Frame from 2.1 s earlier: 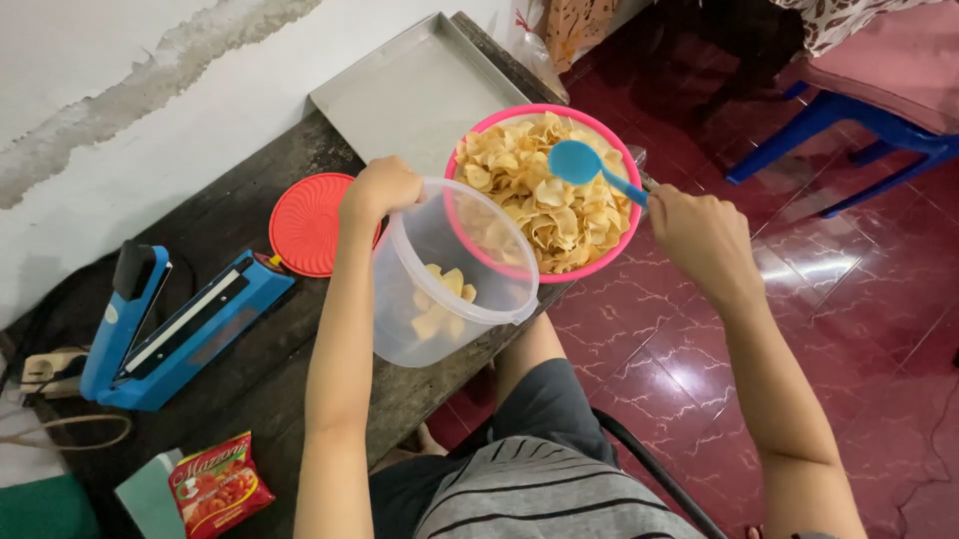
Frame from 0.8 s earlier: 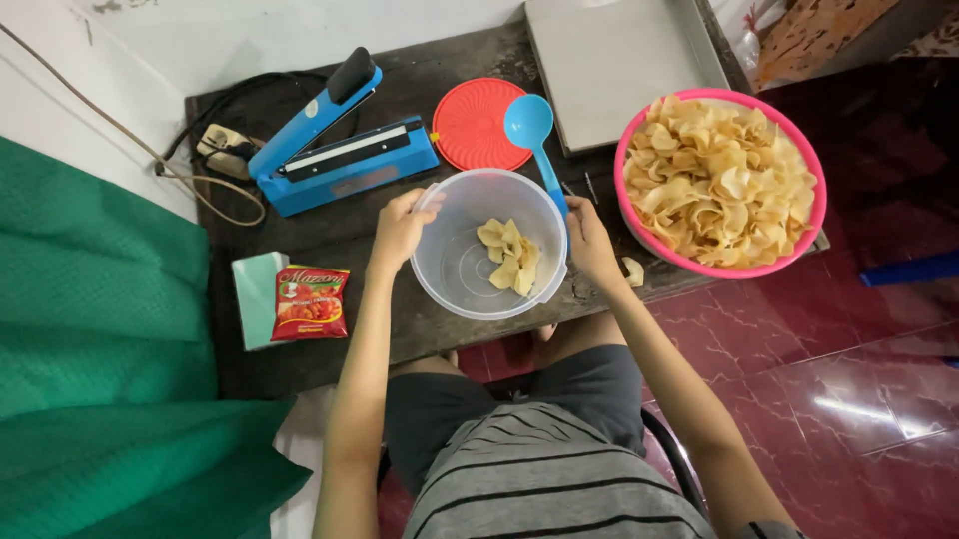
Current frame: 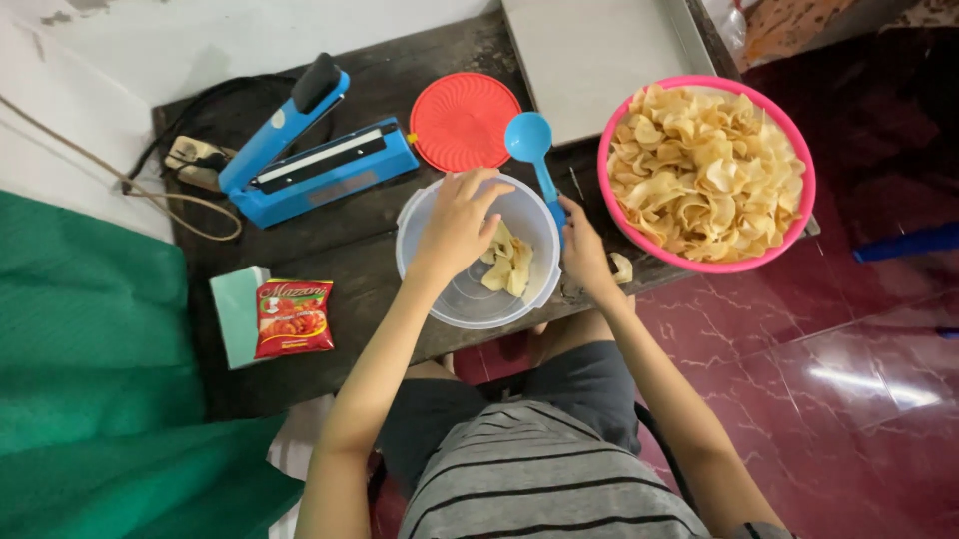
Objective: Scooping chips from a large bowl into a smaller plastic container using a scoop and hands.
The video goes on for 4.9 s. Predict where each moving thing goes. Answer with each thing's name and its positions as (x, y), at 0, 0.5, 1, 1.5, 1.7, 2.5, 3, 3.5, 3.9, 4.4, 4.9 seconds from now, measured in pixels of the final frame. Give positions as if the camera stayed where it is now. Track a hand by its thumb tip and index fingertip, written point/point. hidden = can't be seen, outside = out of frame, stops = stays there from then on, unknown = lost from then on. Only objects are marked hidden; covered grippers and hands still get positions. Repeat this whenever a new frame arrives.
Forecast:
translucent plastic container: (479, 250) (479, 250) (479, 250) (479, 250) (479, 250) (515, 268) (550, 284) (554, 274) (531, 273) (544, 270) (527, 267)
blue plastic ladle: (539, 165) (533, 186) stops
metal tongs with black handle: (575, 190) (575, 190) (575, 190) (562, 199) (591, 161) (644, 270) (656, 297) (651, 282) (658, 280) (635, 273) (662, 262)
curled pale chip: (622, 268) (622, 268) (622, 268) (622, 268) (622, 268) (622, 268) (622, 268) (622, 268) (622, 268) (628, 255) (632, 231)
left hand: (492, 216)/(508, 191) (495, 211)/(515, 189) (472, 192)/(490, 167) (523, 200)/(540, 189) (534, 189)/(552, 165) (449, 231)/(476, 198) (512, 216)/(521, 224) (537, 203)/(539, 194) (508, 203)/(519, 189) (521, 201)/(530, 187) (494, 207)/(510, 188)
right hand: (566, 226)/(560, 195) (552, 237)/(549, 211) (576, 226)/(580, 204) (560, 226)/(565, 211) (584, 196)/(588, 179) (640, 291)/(654, 259) (679, 317)/(656, 290) (664, 301)/(657, 293) (673, 302)/(666, 289) (647, 293)/(641, 284) (669, 285)/(667, 267)

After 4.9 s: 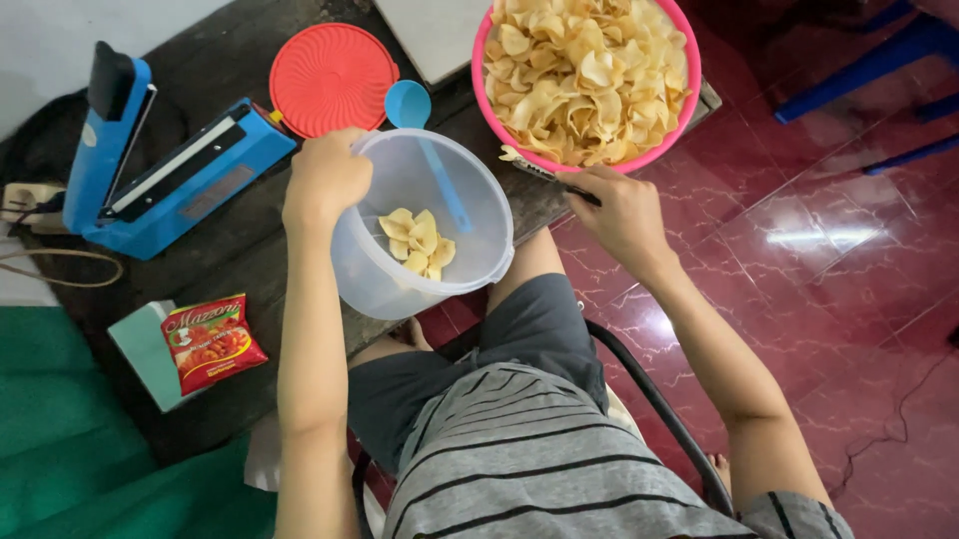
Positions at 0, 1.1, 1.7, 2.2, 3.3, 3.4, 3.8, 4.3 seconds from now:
translucent plastic container: (421, 222) (446, 175) (446, 185) (442, 169) (445, 169) stops
metal tongs with black handle: (551, 178) (503, 161) (547, 128) (581, 114) (559, 91) (560, 88) (540, 129) (543, 132)
left hand: (357, 167)/(374, 141) (378, 144)/(387, 105) (375, 143)/(398, 106) (388, 96)/(403, 80) (400, 96)/(416, 80) (397, 97)/(416, 77) (392, 104)/(418, 85) (395, 105)/(415, 84)
right hand: (569, 200)/(561, 181) (506, 184)/(498, 145) (544, 148)/(547, 101) (604, 133)/(593, 115) (589, 92)/(580, 99) (591, 100)/(580, 95) (550, 142)/(537, 119) (558, 147)/(554, 123)

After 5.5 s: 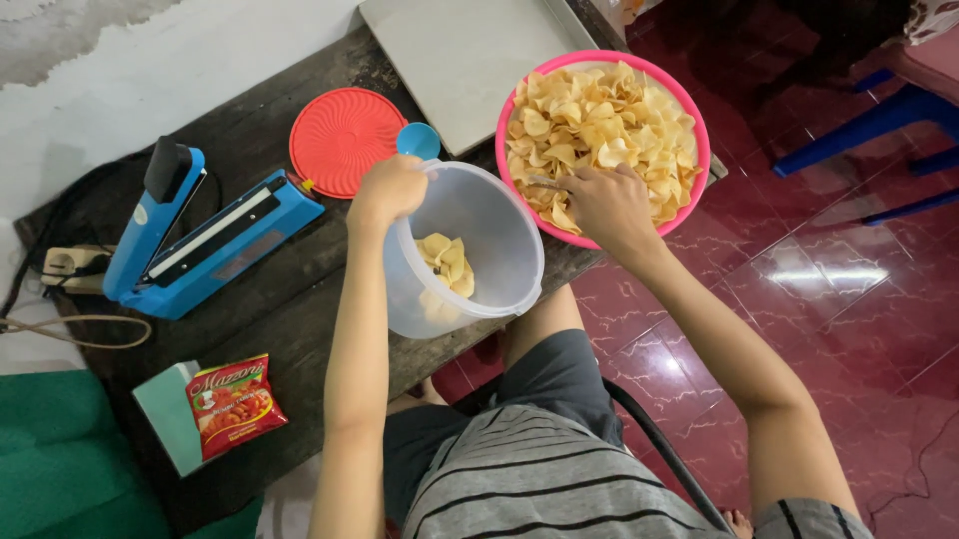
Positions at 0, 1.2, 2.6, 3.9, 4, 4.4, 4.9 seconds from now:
translucent plastic container: (460, 249) (478, 255) (479, 250) (479, 252) (480, 251) (479, 258) (483, 262)
metal tongs with black handle: (550, 184) (591, 227) (575, 222) (608, 191) (584, 213) (615, 179) (616, 173)
left hand: (419, 186)/(430, 169) (439, 192)/(452, 177) (427, 198)/(440, 172) (433, 191)/(445, 166) (432, 193)/(443, 170) (428, 200)/(443, 183) (431, 200)/(444, 182)
right hand: (572, 194)/(567, 192) (607, 252)/(603, 229) (571, 243)/(571, 211) (613, 206)/(611, 187) (591, 231)/(586, 208) (621, 203)/(627, 175) (625, 197)/(625, 176)

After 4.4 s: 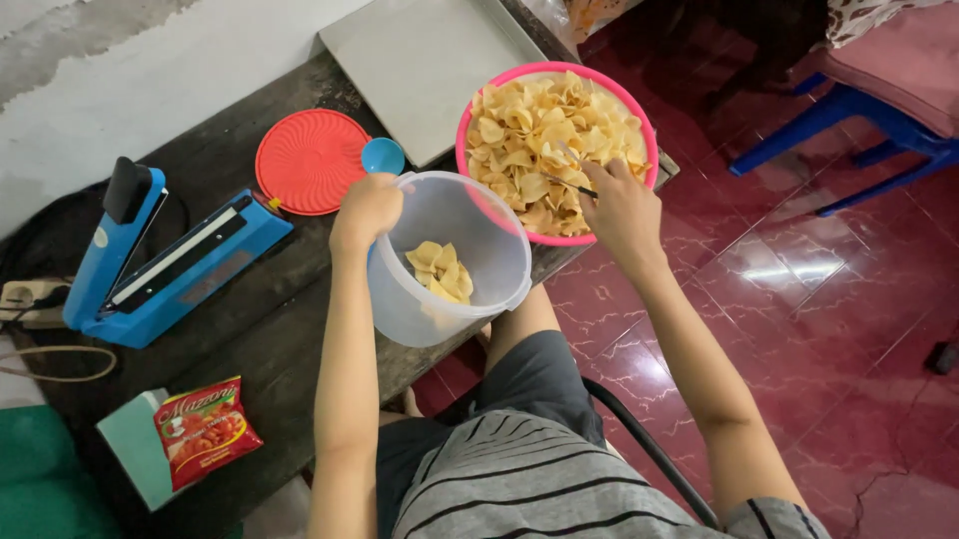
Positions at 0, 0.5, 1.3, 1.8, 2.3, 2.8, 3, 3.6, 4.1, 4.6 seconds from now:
metal tongs with black handle: (572, 175) (573, 170) (561, 202) (558, 195) (539, 224) (549, 198) (554, 195) (543, 211) (559, 194) (556, 190)
right hand: (580, 198)/(583, 171) (583, 191)/(581, 172) (581, 223)/(570, 201) (572, 209)/(568, 197) (533, 243)/(519, 211) (567, 218)/(560, 200) (569, 207)/(562, 198) (545, 224)/(539, 205) (576, 216)/(570, 196) (567, 211)/(562, 199)

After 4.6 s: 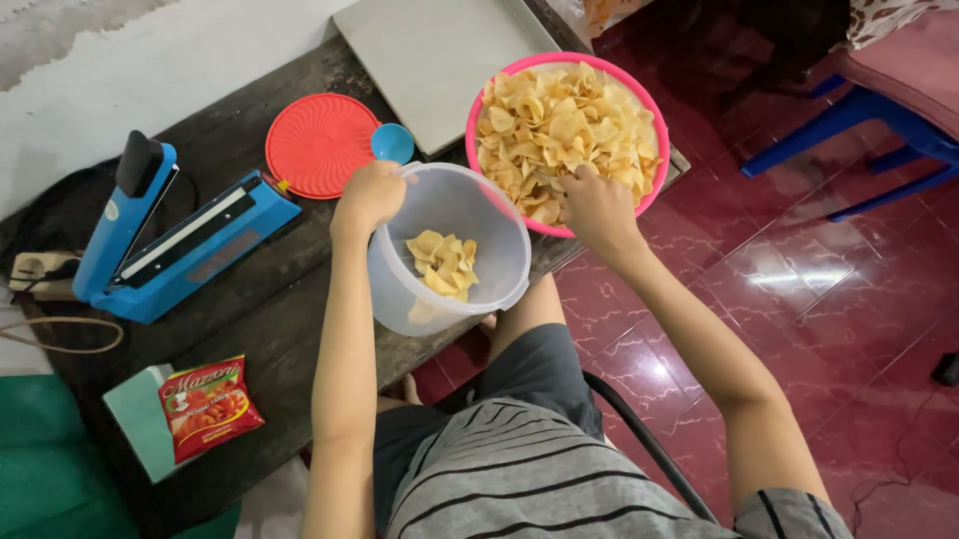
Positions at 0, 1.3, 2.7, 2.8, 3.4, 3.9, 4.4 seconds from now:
translucent plastic container: (448, 247) (398, 271) (355, 280) (355, 279) (344, 285) (345, 286) (404, 263)
metal tongs with black handle: (563, 183) (504, 186) (429, 235) (426, 239) (450, 236) (448, 208) (443, 225)
small chip fragment: hidden (432, 236) (432, 236) (432, 236) (432, 236) (416, 201) (379, 318)
left hand: (399, 189)/(410, 177) (343, 236)/(353, 212) (292, 250)/(302, 227) (293, 248)/(301, 225) (276, 258)/(278, 230) (282, 258)/(282, 232) (347, 235)/(350, 209)
right hand: (573, 204)/(569, 191) (507, 214)/(506, 179) (435, 255)/(425, 231) (428, 258)/(415, 228) (462, 250)/(457, 234) (458, 221)/(447, 203) (452, 248)/(443, 213)

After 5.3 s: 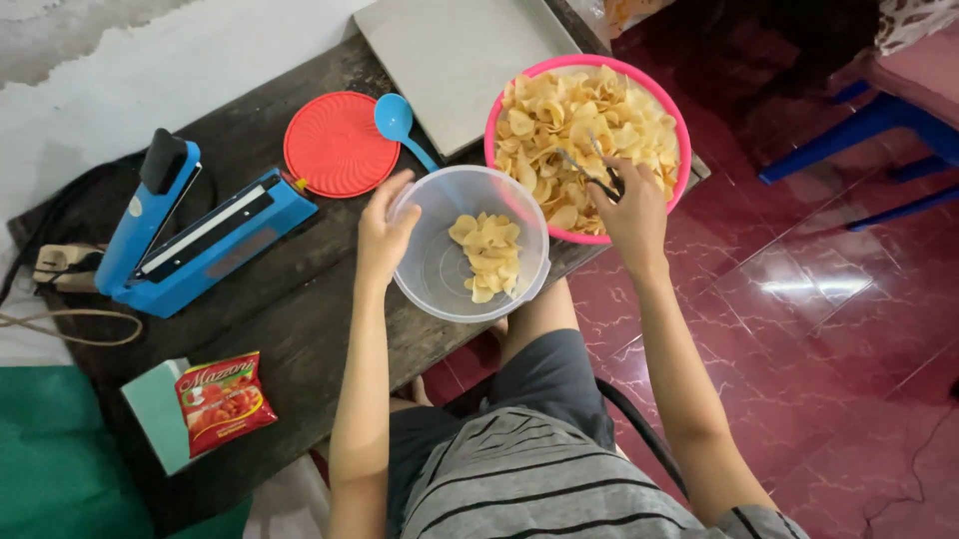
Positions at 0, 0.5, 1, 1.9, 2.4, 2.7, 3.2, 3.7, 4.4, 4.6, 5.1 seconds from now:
metal tongs with black handle: (596, 169) (589, 170) (590, 171) (601, 179) (582, 140) (573, 128) (583, 135) (527, 218) (616, 179) (601, 179) (594, 177)
left hand: (420, 208)/(413, 172) (427, 205)/(445, 178) (449, 190)/(469, 170) (505, 193)/(516, 185) (502, 180)/(512, 183) (506, 176)/(514, 180) (502, 176)/(516, 174) (415, 191)/(426, 170) (412, 209)/(434, 172) stops
right hand: (590, 188)/(606, 162) (587, 185)/(591, 167) (590, 189)/(591, 165) (600, 197)/(612, 170) (581, 162)/(591, 135) (570, 147)/(582, 122) (581, 149)/(584, 131) (530, 236)/(524, 212) (614, 196)/(625, 173) (598, 197)/(611, 176) (589, 192)/(593, 175)

